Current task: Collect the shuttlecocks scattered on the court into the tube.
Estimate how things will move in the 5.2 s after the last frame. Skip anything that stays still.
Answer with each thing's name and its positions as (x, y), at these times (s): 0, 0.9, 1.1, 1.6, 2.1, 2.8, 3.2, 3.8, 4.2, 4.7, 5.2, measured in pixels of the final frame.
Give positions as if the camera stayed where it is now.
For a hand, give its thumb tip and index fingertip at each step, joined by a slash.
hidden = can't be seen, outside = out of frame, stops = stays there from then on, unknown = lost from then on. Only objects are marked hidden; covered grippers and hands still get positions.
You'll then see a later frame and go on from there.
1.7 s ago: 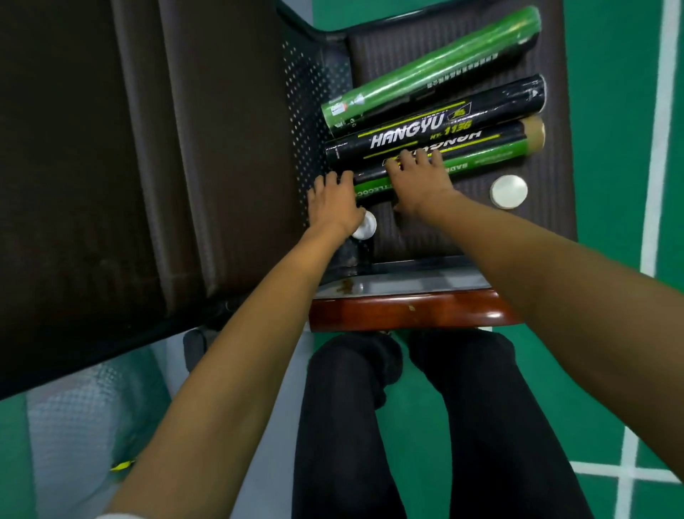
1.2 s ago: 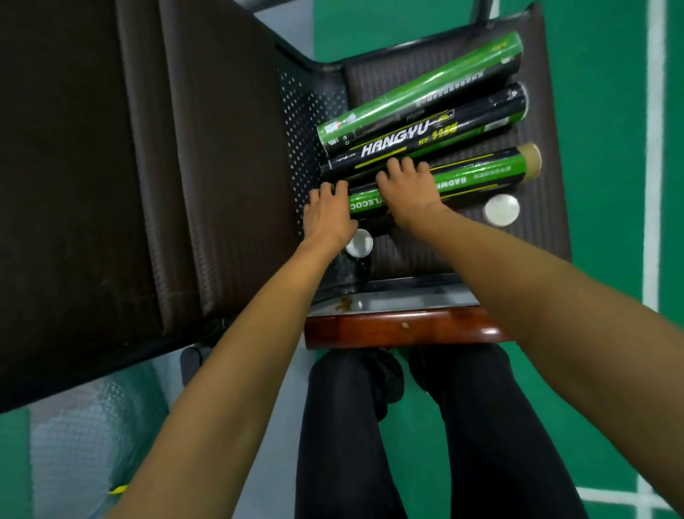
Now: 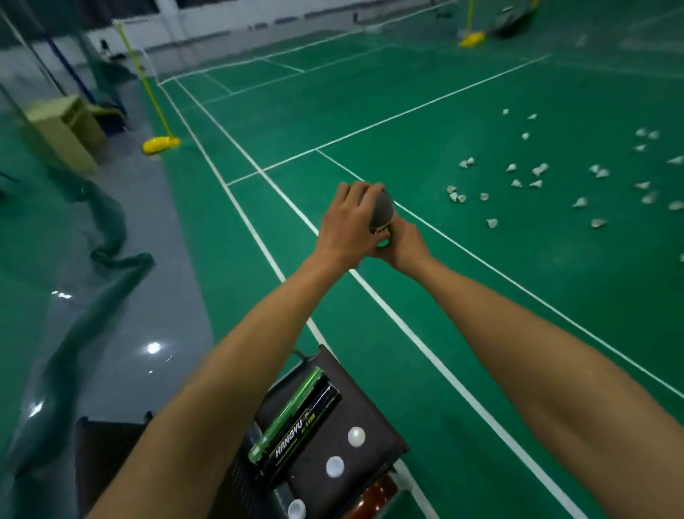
black and green shuttlecock tube with cardboard rim: (374, 217) (659, 161) outside (678, 107) (614, 94) (517, 66) (497, 59) (456, 58) (452, 57) (462, 75) (465, 94)
left hand: (383, 239)/(375, 192) (647, 183)/(654, 138) (676, 157)/outside (675, 116)/outside (618, 96)/(629, 73) (519, 67)/(521, 50) (496, 60)/(500, 46) (461, 54)/(466, 43) (457, 54)/(463, 43) (469, 71)/(477, 64) (468, 96)/(480, 92)
right hand: (365, 252)/(377, 222) (653, 184)/(679, 139) (683, 166)/outside outside (643, 92)/(652, 78) (533, 72)/(537, 63) (503, 65)/(509, 59) (469, 53)/(473, 51) (463, 54)/(468, 51) (477, 68)/(484, 68) (474, 96)/(480, 98)

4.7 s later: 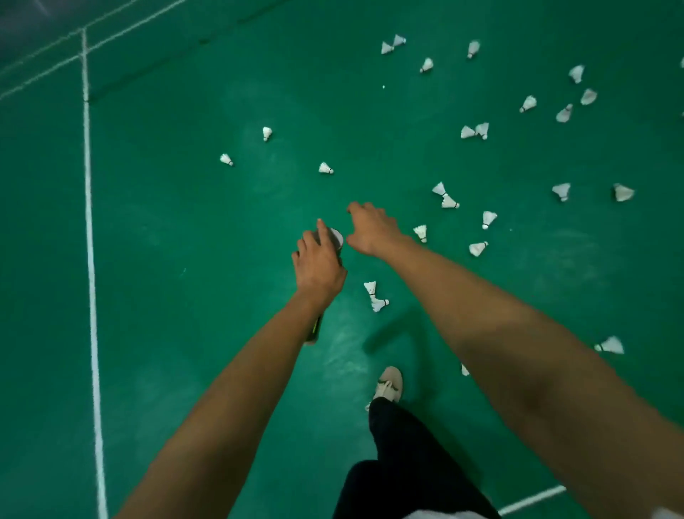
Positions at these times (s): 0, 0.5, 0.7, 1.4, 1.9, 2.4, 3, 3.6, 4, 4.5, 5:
black and green shuttlecock tube with cardboard rim: (324, 284) (320, 271) (316, 272) (317, 279) (355, 253) (368, 260) (355, 259) (358, 259) (360, 257) (363, 258) (374, 260)
white feather shuttlecock: (370, 289) (370, 289) (368, 288) (363, 285) (377, 240) hidden hidden hidden hidden hidden hidden
white feather shuttlecock: (379, 305) (379, 305) (379, 305) (379, 305) (379, 305) (379, 305) (379, 305) (380, 298) (410, 259) (393, 257) hidden
left hand: (336, 260)/(316, 221) (343, 271)/(347, 236) (345, 272)/(351, 243) (354, 271)/(353, 259) (366, 254)/(365, 240) (393, 266)/(399, 247) (382, 270)/(392, 253) (384, 266)/(391, 250) (385, 263)/(391, 247) (388, 268)/(394, 246) (400, 272)/(409, 259)
right hand: (350, 236)/(354, 212) (370, 261)/(374, 247) (363, 275)/(367, 263) (365, 283)/(367, 280) (381, 239)/(381, 241) (406, 257)/(403, 261) (403, 266)/(397, 271) (383, 299)/(385, 297) (413, 263)/(414, 261) (405, 257)/(400, 261) (399, 262)/(393, 276)

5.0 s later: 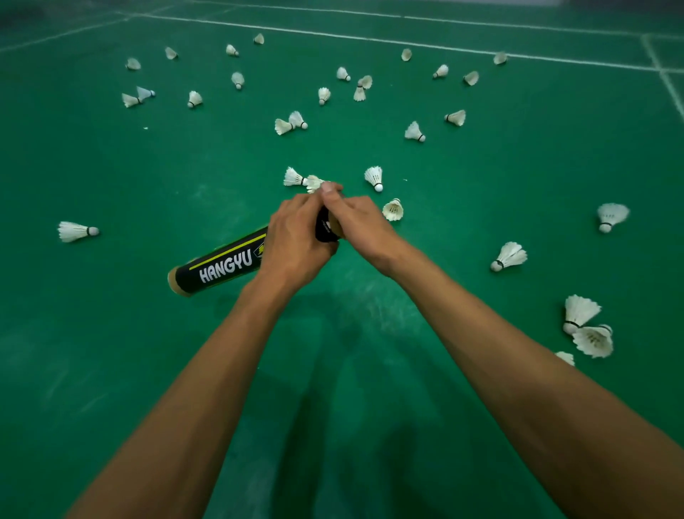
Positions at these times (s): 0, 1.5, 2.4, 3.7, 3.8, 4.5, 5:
black and green shuttlecock tube with cardboard rim: (256, 251) (347, 276) (409, 284) (417, 276) (414, 276) (408, 269) (392, 272)
white feather shuttlecock: (564, 358) (483, 249) hidden hidden hidden hidden hidden
white feather shuttlecock: (593, 340) (593, 340) (593, 340) (591, 193) (568, 195) (498, 215) hidden
white feather shuttlecock: (579, 312) (579, 312) (579, 312) (579, 312) (579, 312) (579, 312) (564, 307)
left hand: (332, 239)/(334, 191) (424, 279)/(442, 233) (486, 284)/(498, 235) (490, 272)/(499, 222) (489, 266)/(494, 216) (489, 251)/(485, 198) (475, 261)/(481, 210)
right hand: (322, 187)/(331, 229) (506, 250)/(506, 261) (545, 311)/(542, 314) (575, 220)/(607, 193) (562, 206)/(583, 195) (496, 215)/(481, 237) (488, 205)/(480, 248)

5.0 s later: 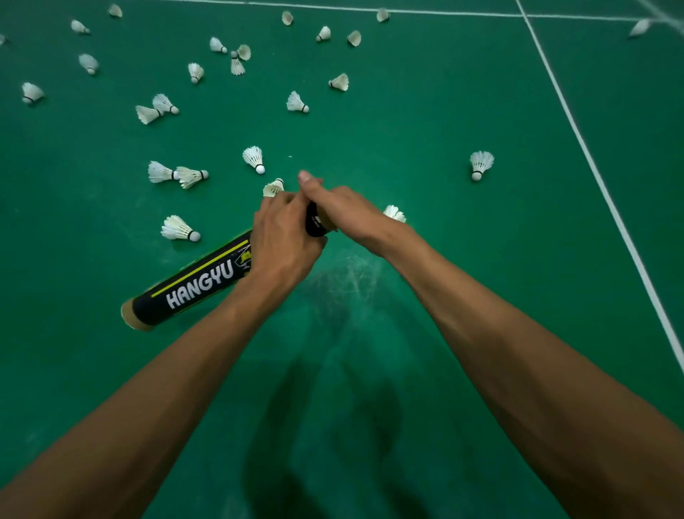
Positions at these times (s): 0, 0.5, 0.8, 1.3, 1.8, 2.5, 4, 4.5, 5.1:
black and green shuttlecock tube with cardboard rim: (229, 266) (278, 262) (268, 267) (246, 259) (226, 241) (242, 243) (280, 190) (336, 146) (396, 137)
white feather shuttlecock: (420, 266) (413, 262) (410, 261) (340, 200) (307, 191) hidden hidden hidden hidden
white feather shuttlecock: (393, 215) (393, 215) (393, 215) (393, 215) (393, 215) (393, 215) (385, 188) hidden hidden
left hand: (319, 237)/(313, 182) (349, 253)/(347, 204) (339, 262)/(340, 216) (320, 241)/(314, 189) (311, 225)/(302, 162) (323, 225)/(321, 170) (346, 181)/(347, 134) (405, 132)/(406, 97) (467, 123)/(486, 76)
right hand: (299, 177)/(309, 224) (396, 212)/(391, 220) (412, 281)/(404, 259) (356, 189)/(357, 195) (331, 160)/(316, 213) (341, 201)/(335, 213) (397, 176)/(396, 170) (415, 85)/(419, 90) (467, 66)/(448, 111)

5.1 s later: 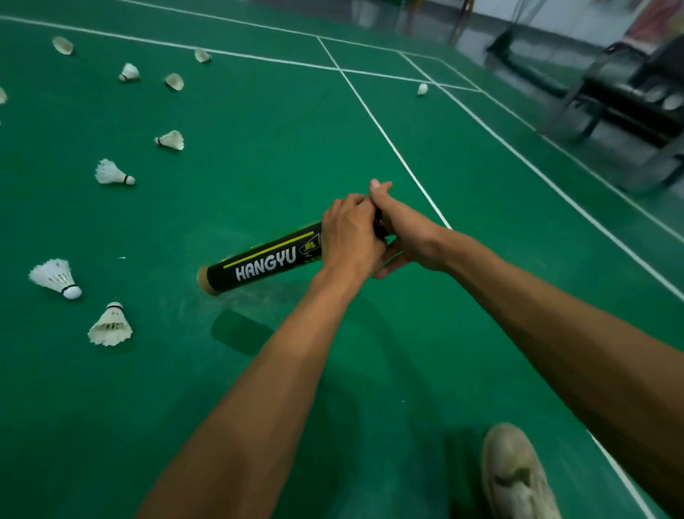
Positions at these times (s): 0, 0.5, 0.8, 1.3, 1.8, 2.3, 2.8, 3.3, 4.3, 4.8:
black and green shuttlecock tube with cardboard rim: (294, 251) (185, 262) (245, 239) (210, 221) (162, 248) outside outside outside outside outside
white feather shuttlecock: (362, 226) (362, 226) (362, 226) (340, 246) (226, 179) hidden hidden hidden hidden hidden
white feather shuttlecock: (110, 325) (110, 325) (110, 325) (110, 325) (110, 325) (110, 325) (110, 325) (92, 319) hidden hidden
left hand: (373, 231)/(381, 182) (276, 234)/(263, 182) (314, 223)/(308, 177) (278, 214)/(272, 167) (235, 209)/(210, 158) (112, 242)/(87, 178) (59, 274)/(23, 206) outside outside outside
right hand: (370, 183)/(351, 221) (306, 212)/(305, 211) (338, 231)/(344, 222) (342, 243)/(346, 243) (231, 158)/(221, 187) (55, 195)/(67, 226) (93, 304)/(99, 282) (97, 310)/(93, 306) outside outside

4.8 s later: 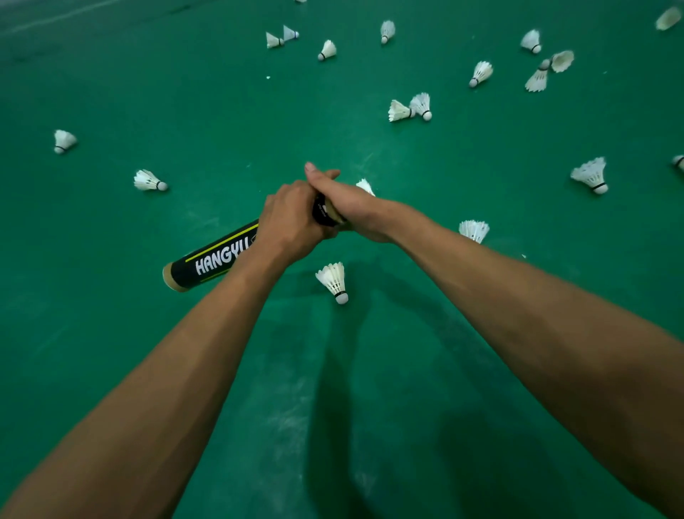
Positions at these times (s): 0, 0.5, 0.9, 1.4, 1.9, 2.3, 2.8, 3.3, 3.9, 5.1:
black and green shuttlecock tube with cardboard rim: (254, 243) (220, 269) (227, 263) (249, 243) (262, 231) (276, 214) (264, 223) (290, 224) (339, 237) (379, 175)
white feather shuttlecock: (333, 281) (330, 288) (338, 199) (329, 198) hidden hidden hidden hidden hidden hidden
white feather shuttlecock: (473, 231) (473, 231) (473, 231) (473, 231) (473, 231) (473, 231) (473, 231) (473, 231) (472, 239) (431, 143)
left hand: (335, 234)/(334, 168) (293, 260)/(288, 204) (301, 250)/(295, 194) (327, 229)/(319, 167) (350, 224)/(351, 149) (367, 210)/(364, 145) (356, 229)/(359, 157) (370, 221)/(375, 146) (411, 235)/(416, 174) (429, 174)/(435, 132)
right hand: (297, 169)/(294, 206) (330, 290)/(324, 276) (354, 194)/(356, 198) (352, 157)/(331, 196) (320, 152)/(317, 202) (358, 118)/(364, 182) (337, 156)/(346, 215) (340, 163)/(351, 203) (480, 233)/(487, 223) (446, 148)/(448, 154)

